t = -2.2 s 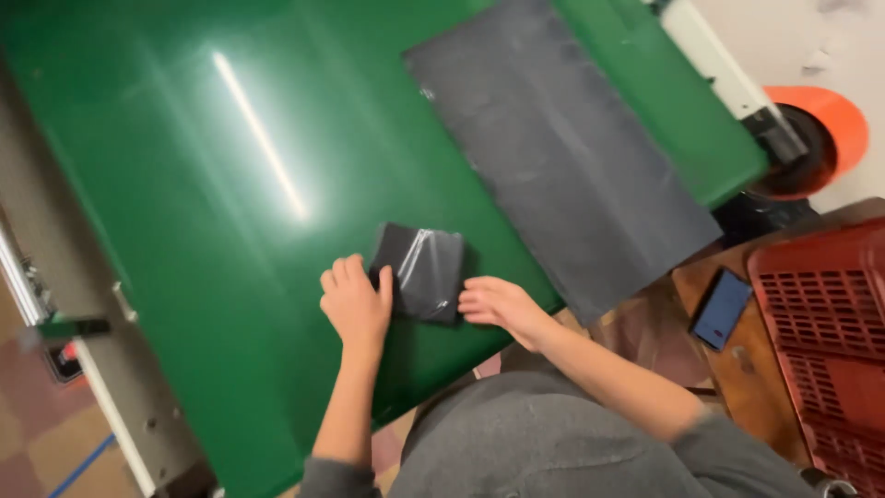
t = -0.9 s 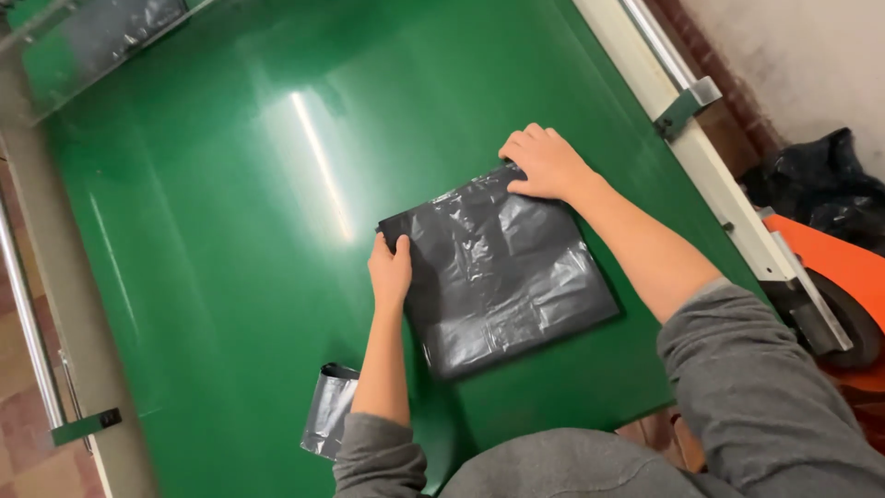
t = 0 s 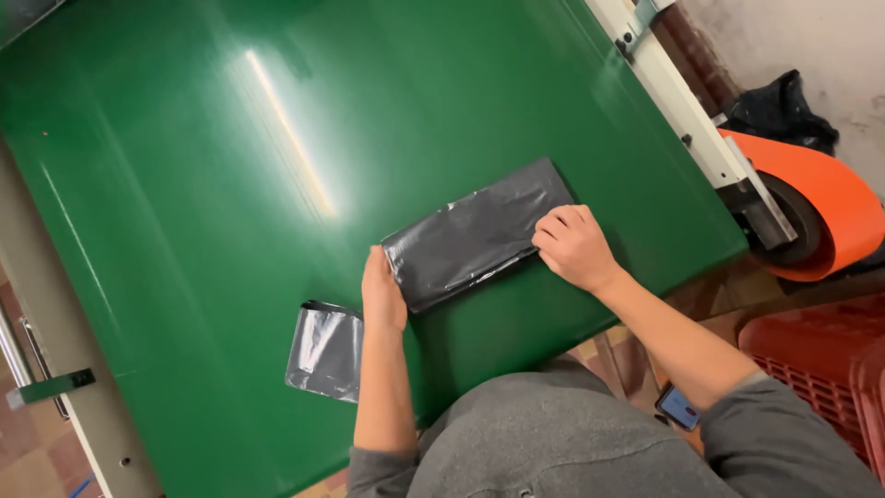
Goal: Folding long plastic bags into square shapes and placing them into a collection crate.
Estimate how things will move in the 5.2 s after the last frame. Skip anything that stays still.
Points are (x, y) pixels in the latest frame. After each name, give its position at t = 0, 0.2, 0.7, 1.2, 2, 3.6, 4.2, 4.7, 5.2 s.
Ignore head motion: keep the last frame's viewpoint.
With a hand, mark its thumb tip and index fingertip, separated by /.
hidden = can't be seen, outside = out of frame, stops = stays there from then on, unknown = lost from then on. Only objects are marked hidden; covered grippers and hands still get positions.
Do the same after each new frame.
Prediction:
black plastic bag: (477, 235) (474, 244) (530, 280) (553, 291) (398, 374) outside outside outside outside
left hand: (376, 252)/(388, 242) (445, 316)/(423, 288) (496, 287)/(499, 302) (515, 274)/(495, 271) (364, 366)/(333, 362) unknown
right hand: (541, 247)/(539, 242) (541, 261)/(534, 253) (538, 347)/(518, 328) (573, 308)/(559, 301) (415, 382)/(421, 359) outside outside outside outside

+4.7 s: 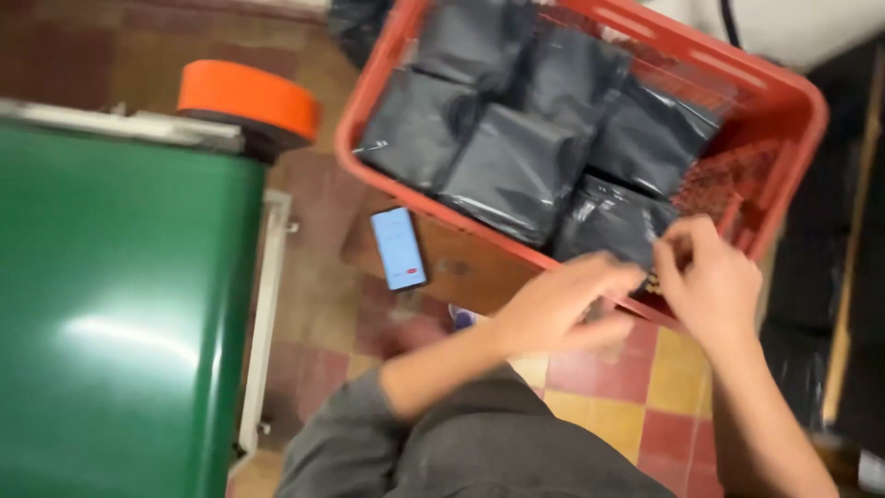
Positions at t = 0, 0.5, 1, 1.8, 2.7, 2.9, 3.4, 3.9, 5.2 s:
black plastic bag: hidden outside outside outside outside (22, 416) outside outside hidden
black plastic bag: hidden hidden outside outside outside outside outside outside (66, 487)
left hand: (615, 329)/(628, 286) (333, 455)/(329, 475) outside outside outside (22, 437)/(30, 423) (40, 497)/(68, 453) (157, 449)/(154, 448) (238, 489)/outside
right hand: (654, 242)/(667, 239) (313, 477)/(313, 471) (262, 423)/(260, 402) (211, 321)/(185, 306) (14, 335)/outside (1, 346)/outside (96, 374)/(79, 383) (150, 437)/(116, 443) outside

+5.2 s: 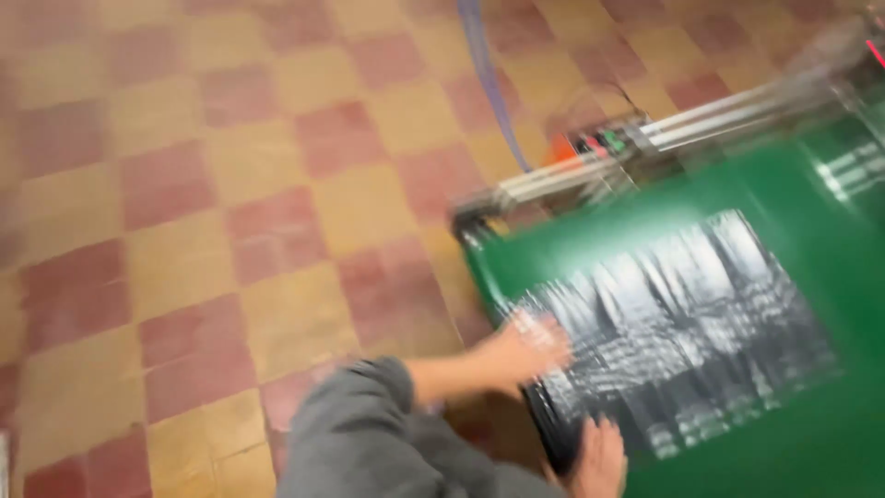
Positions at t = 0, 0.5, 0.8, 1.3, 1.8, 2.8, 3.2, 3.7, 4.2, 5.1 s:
black plastic bag: (671, 339) (636, 346) (618, 350) (589, 356) (575, 346) (614, 370) (602, 408) (587, 403) outside outside

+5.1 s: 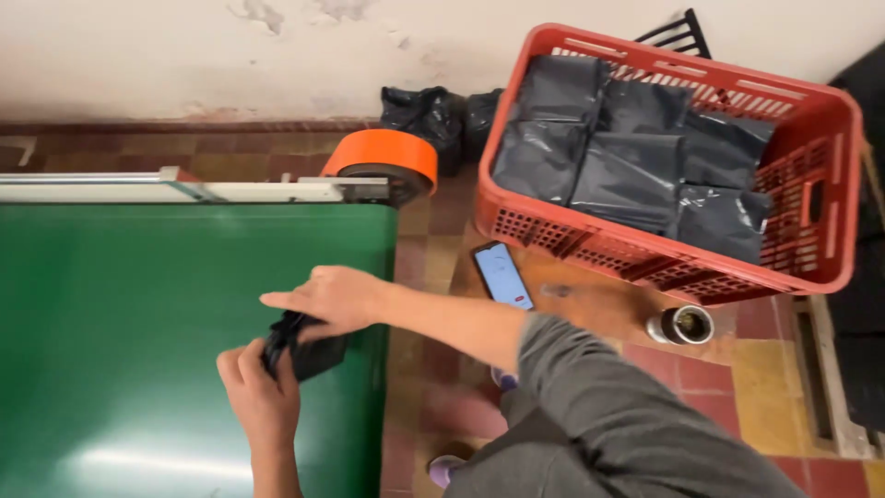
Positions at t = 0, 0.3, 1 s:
black plastic bag: (304, 346) (514, 182) (717, 189)
left hand: (283, 349)/(262, 341) (416, 297)/(384, 277) (414, 339)/(412, 335)
right hand: (304, 342)/(273, 291) (562, 181)/(561, 180) (748, 175)/(778, 175)

